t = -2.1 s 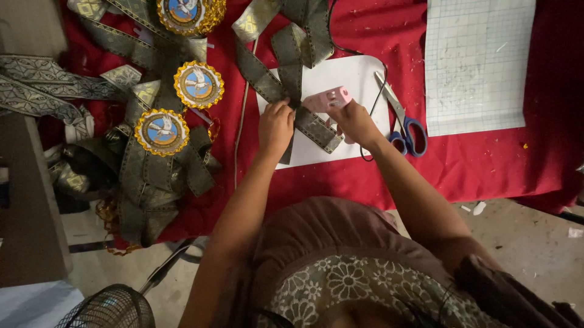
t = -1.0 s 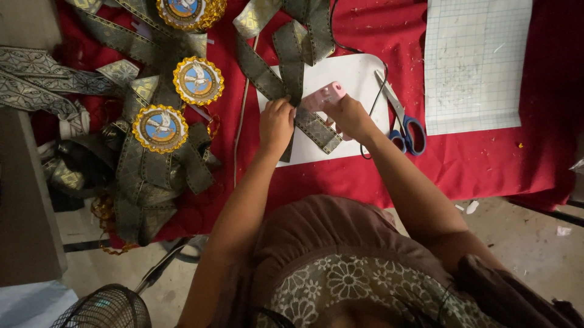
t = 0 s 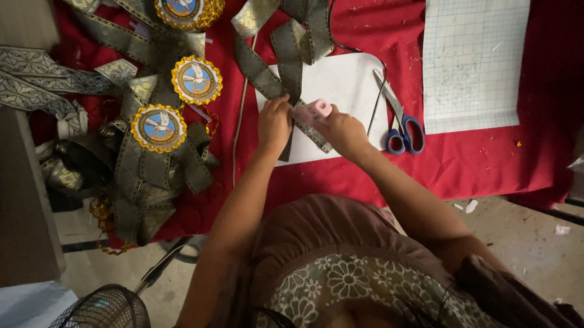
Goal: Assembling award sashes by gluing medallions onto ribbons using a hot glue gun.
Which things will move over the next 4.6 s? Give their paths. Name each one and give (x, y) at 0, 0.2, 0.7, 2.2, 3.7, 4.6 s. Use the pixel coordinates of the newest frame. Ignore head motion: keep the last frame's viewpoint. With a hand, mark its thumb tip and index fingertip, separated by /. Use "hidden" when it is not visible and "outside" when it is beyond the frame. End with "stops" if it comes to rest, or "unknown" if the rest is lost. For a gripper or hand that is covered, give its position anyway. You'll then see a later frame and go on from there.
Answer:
pink hot glue gun: (316, 112) (330, 105) (464, 89) (473, 101) (494, 98) (494, 74)
olive and gold ribbon sash: (290, 77) (289, 77) (297, 77) (300, 82) (308, 78) (305, 78)
left hand: (289, 111)/(289, 111) (291, 110)/(288, 107) (297, 113)/(292, 112) (296, 134)/(297, 123) (280, 128)/(277, 124) (294, 128)/(282, 116)
right hand: (314, 123)/(332, 116) (336, 121)/(333, 123) (473, 94)/(451, 95) (305, 130)/(303, 107) (478, 104)/(471, 106) (461, 94)/(492, 85)

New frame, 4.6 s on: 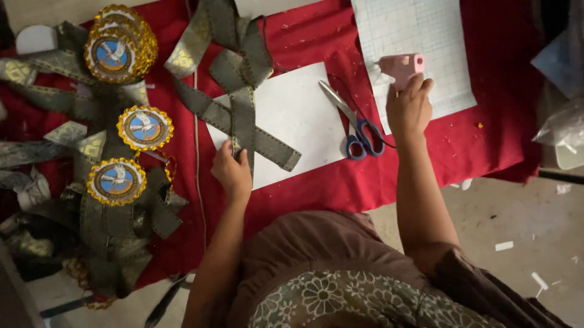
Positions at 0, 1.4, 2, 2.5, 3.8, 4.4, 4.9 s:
pink hot glue gun: (404, 69) (222, 102) (211, 111) (217, 113) (217, 100) (218, 114) (221, 114)
olive and gold ribbon sash: (242, 103) (238, 115) (231, 124) (233, 121) (241, 117) (236, 121) (236, 121)
right hand: (390, 89)/(414, 76) (247, 109)/(242, 90) (234, 113)/(235, 106) (236, 113)/(246, 101) (238, 97)/(241, 95) (235, 118)/(246, 103) (238, 119)/(247, 103)

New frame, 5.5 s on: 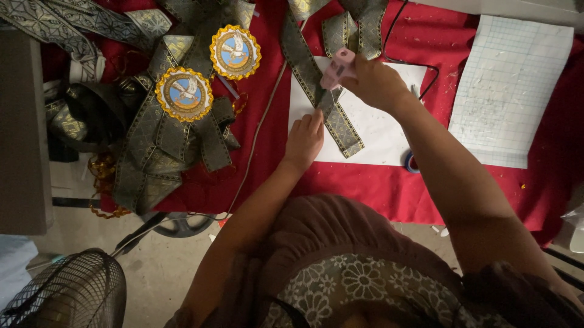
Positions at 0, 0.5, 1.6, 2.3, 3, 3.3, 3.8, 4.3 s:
pink hot glue gun: (339, 69) (333, 75) (349, 61) (436, 83) (494, 130) (490, 122) stops
olive and gold ribbon sash: (328, 93) (324, 95) (335, 88) (337, 82) (341, 79) stops
left hand: (318, 127)/(315, 117) (318, 126)/(315, 116) (317, 126)/(318, 115) (317, 123)/(323, 106) (320, 124)/(326, 110) (319, 129)/(324, 112) (318, 131)/(321, 113) (318, 133)/(319, 115)
right hand: (343, 82)/(359, 70) (338, 87)/(351, 74) (349, 72)/(354, 69) (448, 93)/(424, 86) (500, 134)/(485, 134) (460, 120)/(455, 116) (331, 118)/(326, 96) (330, 115)/(327, 89)

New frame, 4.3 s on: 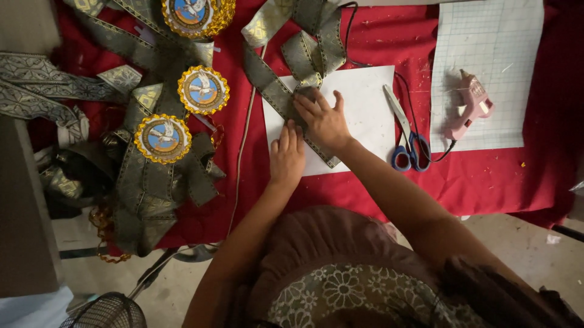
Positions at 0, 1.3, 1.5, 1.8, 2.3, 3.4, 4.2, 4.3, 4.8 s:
right hand: (306, 124)/(297, 100) (303, 129)/(291, 112) (303, 132)/(289, 117) (312, 125)/(299, 101) (311, 123)/(298, 97) (306, 124)/(294, 109) (300, 124)/(290, 114) (310, 116)/(295, 100) (318, 105)/(301, 92)

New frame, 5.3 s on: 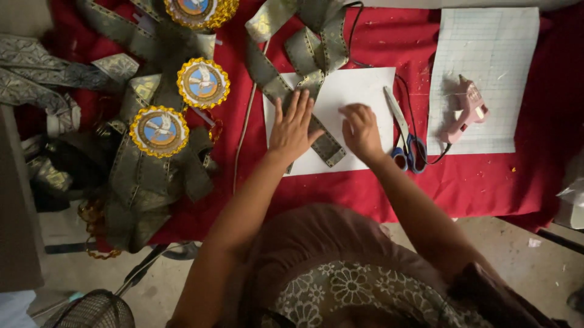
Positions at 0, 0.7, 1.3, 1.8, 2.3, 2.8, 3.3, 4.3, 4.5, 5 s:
olive and gold ribbon sash: (308, 85) (308, 85) (306, 90) (306, 88) (303, 87) (307, 81) (302, 88) (290, 80) (287, 82) (305, 84)
left hand: (324, 131)/(311, 98) (305, 158)/(294, 130) (284, 116)/(284, 110) (282, 116)/(296, 110) (284, 144)/(283, 139) (306, 92)/(310, 89) (291, 132)/(288, 124) (299, 102)/(287, 106) (291, 100)/(283, 109) (300, 112)/(295, 99)
right hand: (348, 119)/(341, 111) (373, 142)/(371, 136) (343, 142)/(340, 133) (321, 138)/(324, 122) (326, 136)/(327, 124) (326, 136)/(326, 125) (322, 107)/(323, 102) (296, 86)/(293, 91) (306, 90)/(303, 89) (319, 135)/(320, 132)

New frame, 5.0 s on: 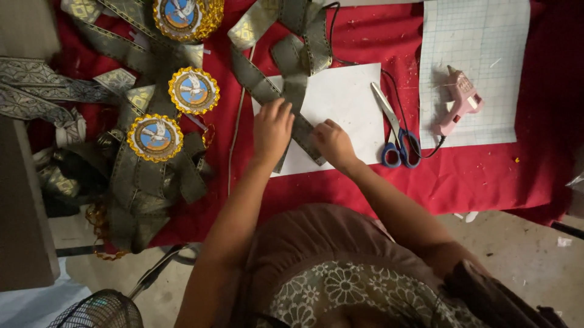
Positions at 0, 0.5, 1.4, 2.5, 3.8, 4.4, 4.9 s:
gold-edged dove medallion: (193, 91) (193, 91) (223, 96) (294, 118) (294, 113) stops
left hand: (294, 116)/(289, 103) (308, 139)/(297, 110) (198, 89)/(199, 84) (280, 105)/(277, 99) (291, 128)/(281, 98) (283, 124)/(280, 98) (283, 130)/(276, 115)
right hand: (314, 137)/(315, 134) (326, 115)/(329, 90) (331, 128)/(330, 122) (311, 107)/(313, 103) (310, 102)/(313, 100) (310, 121)/(308, 113) (310, 121)/(308, 111)

